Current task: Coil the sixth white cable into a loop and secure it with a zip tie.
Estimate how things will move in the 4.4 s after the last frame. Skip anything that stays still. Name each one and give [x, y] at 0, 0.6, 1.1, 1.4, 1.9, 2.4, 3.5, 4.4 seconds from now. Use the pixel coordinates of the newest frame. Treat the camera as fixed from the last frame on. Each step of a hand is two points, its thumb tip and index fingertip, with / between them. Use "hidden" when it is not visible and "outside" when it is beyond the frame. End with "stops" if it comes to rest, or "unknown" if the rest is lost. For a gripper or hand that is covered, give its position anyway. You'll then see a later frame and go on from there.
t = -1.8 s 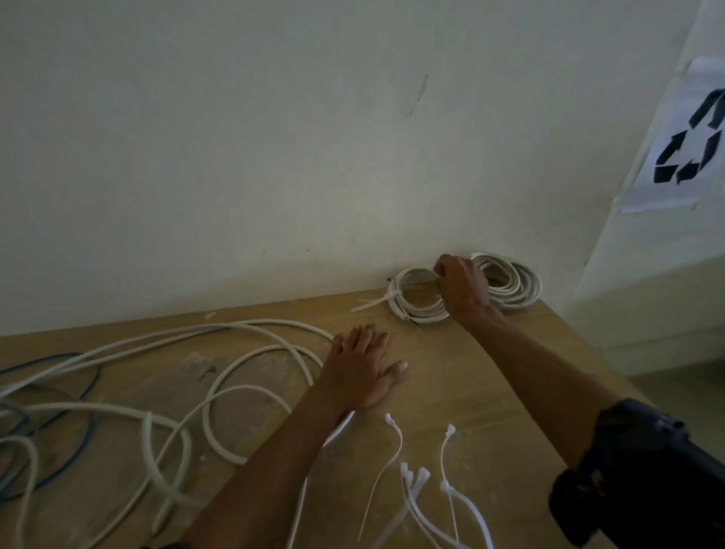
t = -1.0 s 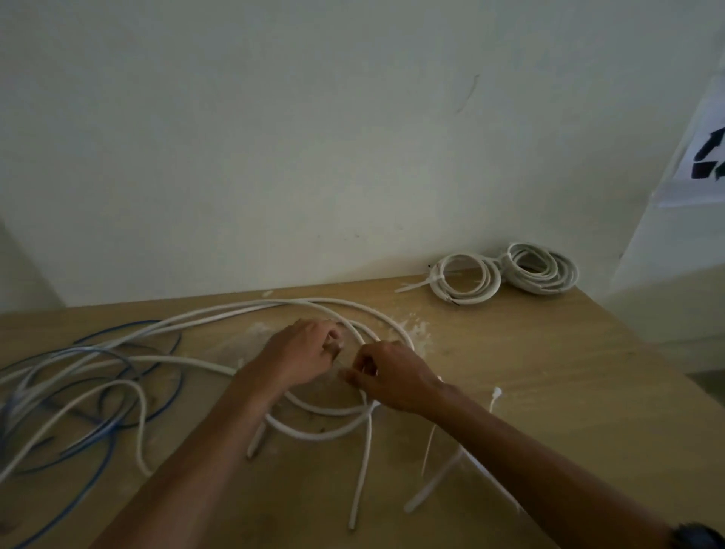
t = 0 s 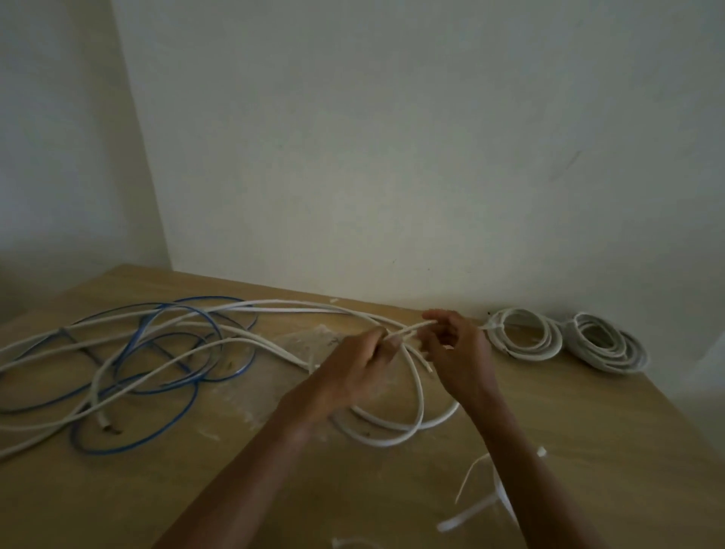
thin white cable: [410, 328] [409, 276] [435, 292] [418, 333] [436, 300] [424, 307] [437, 262] [381, 248]
left hand: [398, 337]/[390, 356] [333, 256]/[335, 274] [429, 307]/[432, 323] [381, 264]/[392, 276] [432, 293]/[441, 321] [425, 289]/[436, 324] [392, 273]/[399, 292] [328, 239]/[323, 261]
right hand: [426, 331]/[422, 318] [484, 303]/[494, 303] [427, 320]/[434, 343] [460, 360]/[455, 357] [460, 294]/[454, 285] [444, 299]/[447, 326] [484, 286]/[461, 303] [459, 319]/[454, 300]

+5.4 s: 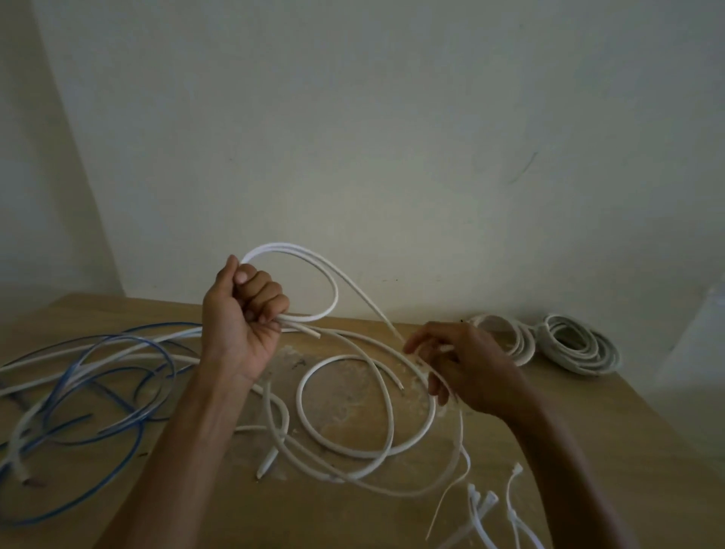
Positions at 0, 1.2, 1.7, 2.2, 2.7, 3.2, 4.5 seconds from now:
thin white cable: [308, 254] [419, 324] [343, 292] [352, 281] [378, 281] [366, 277] [328, 276]
left hand: [241, 257]/[243, 284] [385, 312]/[396, 355] [310, 272]/[296, 302] [298, 268]/[302, 301] [339, 292]/[350, 307] [321, 280]/[326, 301] [260, 278]/[250, 303]
right hand: [424, 347]/[408, 353] [421, 303]/[399, 316] [449, 324]/[442, 315] [446, 303]/[430, 299] [401, 317]/[414, 284] [419, 311]/[413, 300] [467, 307]/[452, 328]

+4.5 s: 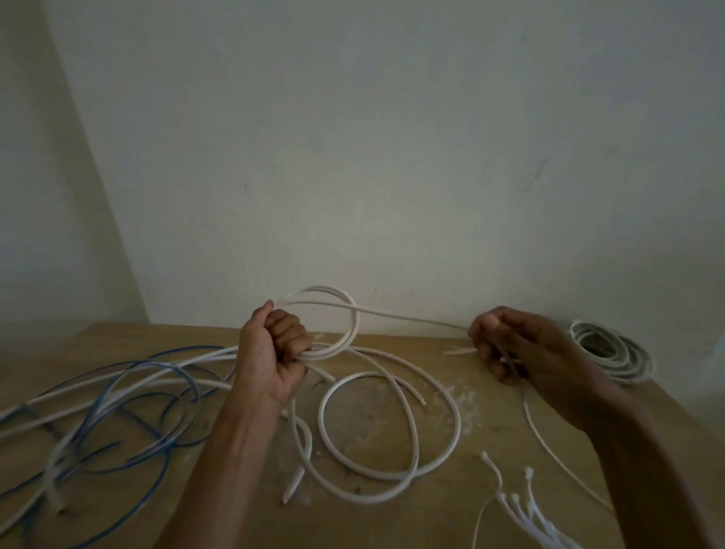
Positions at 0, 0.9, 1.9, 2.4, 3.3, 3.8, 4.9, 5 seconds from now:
thin white cable: [344, 298] [421, 337] [394, 334] [381, 325] [393, 318] [386, 303] [373, 302] [368, 297]
left hand: [277, 302]/[269, 328] [386, 319]/[404, 342] [351, 316]/[359, 350] [349, 308]/[351, 344] [351, 314]/[379, 337] [334, 321]/[363, 341] [320, 303]/[333, 329] [316, 302]/[329, 327]
right hand: [486, 323]/[472, 345] [395, 362]/[400, 351] [409, 360]/[397, 318] [408, 360]/[391, 360] [425, 339]/[418, 344] [419, 346]/[409, 357] [453, 329]/[439, 317] [430, 349]/[421, 321]

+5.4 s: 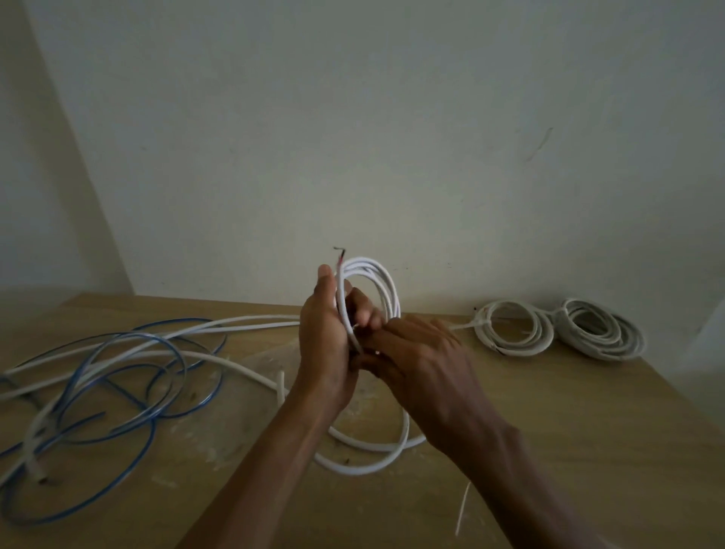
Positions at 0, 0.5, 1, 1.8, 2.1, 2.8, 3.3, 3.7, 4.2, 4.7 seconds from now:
thin white cable: [374, 268] [383, 281] [385, 315] [400, 336] [380, 355] [371, 355] [369, 351] [356, 355] [357, 347] [381, 364]
white zip tie: hidden hidden hidden outside outside outside [313, 478] [321, 448] [355, 389] [354, 354]
left hand: [331, 266]/[365, 307] [330, 273]/[350, 310] [345, 304]/[362, 319] [380, 336]/[389, 363] [328, 358]/[331, 387] [314, 361]/[317, 393] [315, 364]/[315, 391] [305, 362]/[323, 395] [306, 358]/[326, 392] [340, 351]/[363, 393]
right hand: [359, 363]/[361, 357] [391, 325]/[420, 276] [411, 318]/[399, 310] [414, 320]/[409, 320] [372, 422]/[391, 453] outside [374, 492]/[365, 496] [369, 436]/[342, 446] [369, 396]/[356, 424] [371, 391]/[356, 387]

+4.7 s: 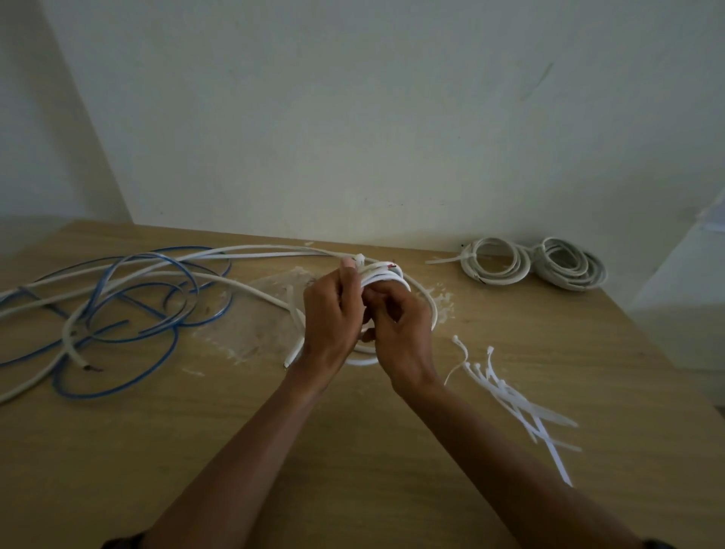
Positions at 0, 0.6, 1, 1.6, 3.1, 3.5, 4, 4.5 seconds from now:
thin white cable: [383, 273] [365, 267] [369, 336] [369, 337] [373, 334] [373, 331] [381, 347] [401, 358]
white zip tie: [360, 264] [336, 252] [358, 256] [357, 257] [365, 266] [366, 265] [382, 281] [398, 290]
left hand: [348, 262]/[366, 297] [338, 253]/[352, 267] [358, 260]/[371, 261] [358, 264]/[365, 263] [361, 272]/[365, 273] [364, 274]/[369, 277] [376, 279]/[383, 277] [387, 293]/[398, 298]
right hand: [373, 297]/[360, 293] [391, 295]/[377, 287] [370, 268]/[364, 294] [370, 266]/[362, 292] [375, 270]/[369, 298] [374, 264]/[368, 292] [382, 257]/[379, 277] [402, 252]/[397, 259]

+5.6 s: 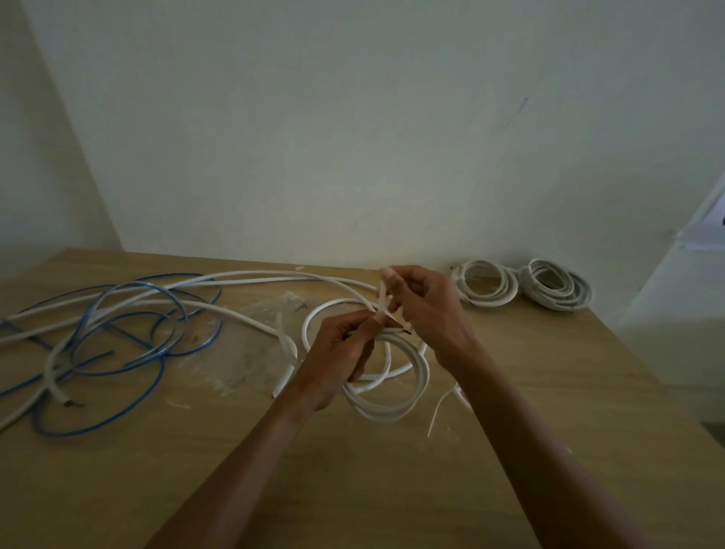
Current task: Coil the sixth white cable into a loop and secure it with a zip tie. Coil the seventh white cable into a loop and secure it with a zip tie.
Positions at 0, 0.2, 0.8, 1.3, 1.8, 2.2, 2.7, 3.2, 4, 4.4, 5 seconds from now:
thin white cable: [394, 411] [393, 407] [385, 391] [368, 278] [446, 263] [467, 272] [491, 264] [493, 270] stops
white zip tie: [382, 299] [380, 272] [357, 275] [314, 260] [390, 268] [419, 269] [444, 272] stops
long thick white cable: [317, 276] [317, 276] [317, 276] [317, 276] [317, 276] [317, 276] [317, 276] [317, 276] [315, 386] [309, 271] [328, 269]
left hand: [378, 313]/[399, 324] [376, 308]/[395, 322] [358, 300]/[380, 302] [326, 272]/[343, 271] [410, 274]/[419, 270] [433, 275]/[443, 272] [484, 328]/[465, 321] [448, 329]/[451, 318] [335, 407]/[294, 374] [290, 281]/[265, 308] [251, 313]/[248, 313]
right hand: [386, 275]/[379, 285] [373, 285]/[369, 294] [377, 286]/[364, 295] [375, 299]/[373, 316] [458, 291]/[468, 271] [477, 309]/[486, 308] [512, 286]/[515, 280] [450, 285]/[449, 285] [349, 315]/[344, 344] [361, 314]/[374, 311] [378, 319]/[382, 323]

